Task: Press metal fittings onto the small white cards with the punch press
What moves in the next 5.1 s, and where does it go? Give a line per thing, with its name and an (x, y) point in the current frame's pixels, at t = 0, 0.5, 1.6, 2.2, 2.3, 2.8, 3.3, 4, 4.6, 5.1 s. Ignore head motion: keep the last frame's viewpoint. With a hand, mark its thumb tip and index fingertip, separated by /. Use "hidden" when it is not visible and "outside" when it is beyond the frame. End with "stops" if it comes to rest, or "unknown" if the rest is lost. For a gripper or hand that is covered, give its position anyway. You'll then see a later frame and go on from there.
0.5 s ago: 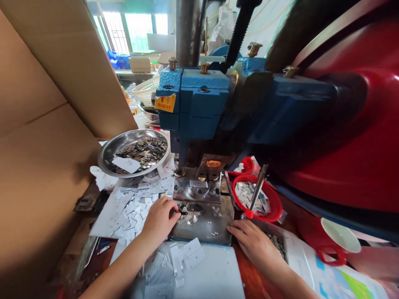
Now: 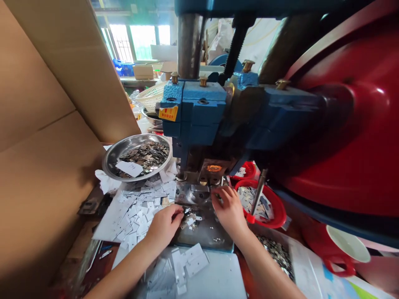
small white card: hidden hidden hidden hidden hidden (185, 266) (188, 240) (188, 220) (188, 215) (194, 215)
small metal fitting: (186, 211) (188, 195) (196, 186) hidden hidden hidden hidden hidden hidden hidden
left hand: (180, 213)/(184, 213) (182, 197)/(186, 194) (193, 184)/(195, 181) (177, 247)/(180, 237) (175, 273)/(181, 245) (177, 261)/(177, 254) (179, 232)/(184, 221) (183, 226)/(185, 215) (187, 224)/(187, 215) (194, 225)/(192, 213)
right hand: (215, 194)/(210, 195) (206, 194)/(198, 189) (201, 196)/(201, 188) (250, 213)/(237, 202) (251, 215)/(237, 203) (220, 194)/(218, 193) unknown

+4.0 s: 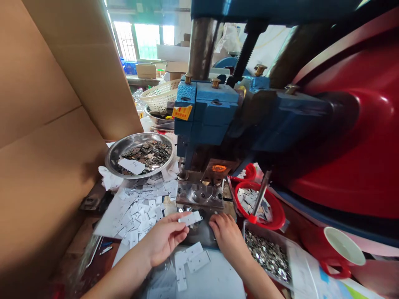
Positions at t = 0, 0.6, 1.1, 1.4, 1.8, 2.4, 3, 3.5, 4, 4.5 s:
small white card: (190, 218) (190, 213) (197, 214) (195, 215) (201, 187) (203, 187) (202, 188) stops
left hand: (185, 224)/(188, 214) (190, 222)/(190, 214) (197, 223)/(195, 212) (193, 218)/(194, 202) (198, 187)/(198, 186) (193, 188)/(195, 182) (186, 215)/(185, 207) (180, 206)/(184, 208) (182, 213)/(184, 201) (187, 211)/(187, 206)
right hand: (213, 219)/(211, 223) (205, 194)/(202, 189) (199, 215)/(194, 224) (201, 214)/(199, 220) (208, 186)/(206, 186) (212, 188)/(211, 185) (225, 207)/(222, 207) (217, 207)/(214, 202) (220, 200)/(216, 201) (204, 191)/(201, 188)

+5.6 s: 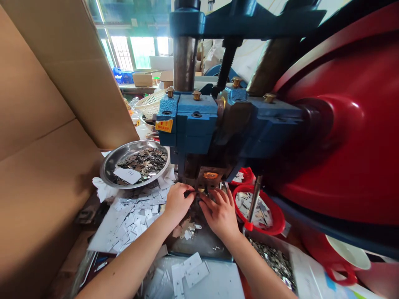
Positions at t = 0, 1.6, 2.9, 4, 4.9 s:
small white card: (197, 194) (241, 189) hidden hidden hidden
small white card: (177, 277) (178, 272) (188, 220) (196, 193) (199, 195)
left hand: (192, 192)/(193, 190) (178, 281)/(182, 263) (183, 224)/(187, 214) (192, 193)/(192, 190) (187, 226)/(188, 222)
right hand: (203, 201)/(200, 196) (242, 200)/(240, 196) (205, 205)/(199, 200) (204, 195)/(201, 195) (222, 208)/(218, 207)

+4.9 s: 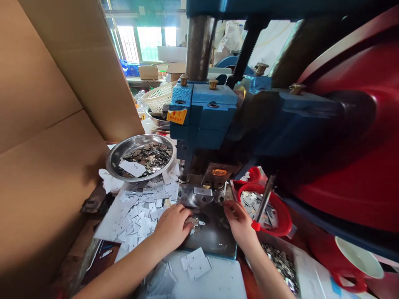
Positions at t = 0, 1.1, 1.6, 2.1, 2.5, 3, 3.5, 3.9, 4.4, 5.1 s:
small metal fitting: hidden (189, 207) (192, 197) (198, 189) stops
left hand: (190, 222)/(191, 218) (188, 211)/(190, 204) (189, 200)/(192, 199) (195, 187)/(197, 187) (194, 186)/(196, 186) (193, 187)/(195, 187) (191, 189)/(194, 188) (192, 189)/(195, 189) (193, 188)/(196, 188) (196, 187)/(198, 186)
right hand: (226, 206)/(222, 205) (221, 209)/(218, 210) (204, 192)/(202, 193) (204, 197)/(202, 192) (203, 197)/(201, 195) (206, 196)/(204, 192) (208, 199)/(204, 195) (210, 192)/(207, 193) (205, 199)/(202, 193) (205, 201)/(203, 192)

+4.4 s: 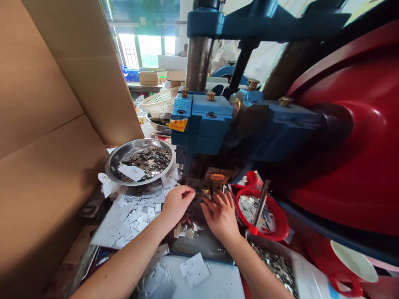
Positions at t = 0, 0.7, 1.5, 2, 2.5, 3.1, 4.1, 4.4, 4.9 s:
small white card: (201, 195) (201, 195) (202, 196) (202, 196) (246, 203) hidden hidden hidden hidden
small white card: (191, 262) (191, 262) (191, 262) (191, 262) (191, 262) (191, 262) (197, 230) (199, 229) (202, 196)
left hand: (193, 192)/(195, 192) (196, 192)/(197, 190) (169, 213)/(171, 215) (159, 254)/(161, 249) (160, 251)/(161, 242) (174, 253)/(175, 250) (190, 222)/(193, 221) (192, 218)/(197, 228) (198, 197)/(199, 196)
right hand: (204, 203)/(201, 197) (204, 205)/(202, 196) (256, 228)/(242, 219) (217, 202)/(215, 199) (254, 208)/(251, 203) (217, 236)/(214, 238) (207, 238)/(202, 225) (210, 227)/(206, 232) (208, 198)/(205, 198)

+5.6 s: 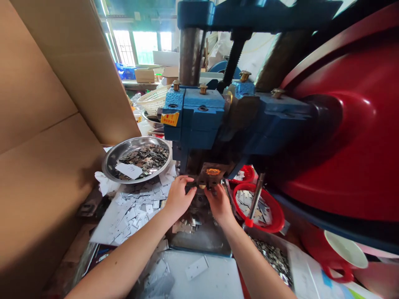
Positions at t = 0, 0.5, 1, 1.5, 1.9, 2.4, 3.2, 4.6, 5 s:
small metal fitting: hidden hidden hidden hidden (188, 217) (191, 198) (196, 188) hidden hidden
left hand: (193, 188)/(194, 182) (190, 222)/(191, 218) (190, 221)/(190, 220) (186, 222)/(185, 219) (188, 224)/(187, 222) (189, 198)/(191, 199) (194, 187)/(196, 186) (160, 218)/(164, 219) (155, 218)/(159, 217)
right hand: (208, 188)/(206, 186) (225, 208)/(220, 207) (213, 209)/(209, 207) (213, 208)/(210, 209) (207, 190)/(205, 192) (202, 199)/(199, 192) (201, 199)/(200, 192) (249, 220)/(240, 210) (208, 193)/(209, 191)

